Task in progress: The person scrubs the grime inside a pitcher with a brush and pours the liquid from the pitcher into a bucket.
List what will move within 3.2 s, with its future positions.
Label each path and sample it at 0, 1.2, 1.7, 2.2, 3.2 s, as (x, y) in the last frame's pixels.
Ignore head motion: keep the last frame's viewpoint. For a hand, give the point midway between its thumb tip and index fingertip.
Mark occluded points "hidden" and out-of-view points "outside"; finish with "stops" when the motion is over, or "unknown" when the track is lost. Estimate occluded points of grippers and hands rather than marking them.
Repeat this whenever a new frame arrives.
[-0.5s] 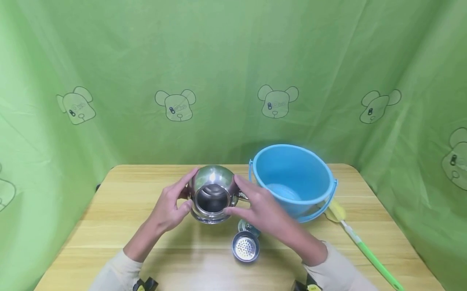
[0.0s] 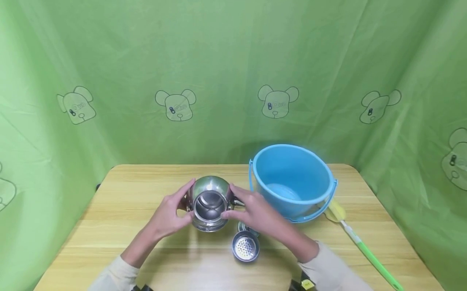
round stainless steel pitcher: (209, 204) (209, 215) stops
right hand: (237, 197) (234, 206) (234, 203) (234, 201) (235, 198)

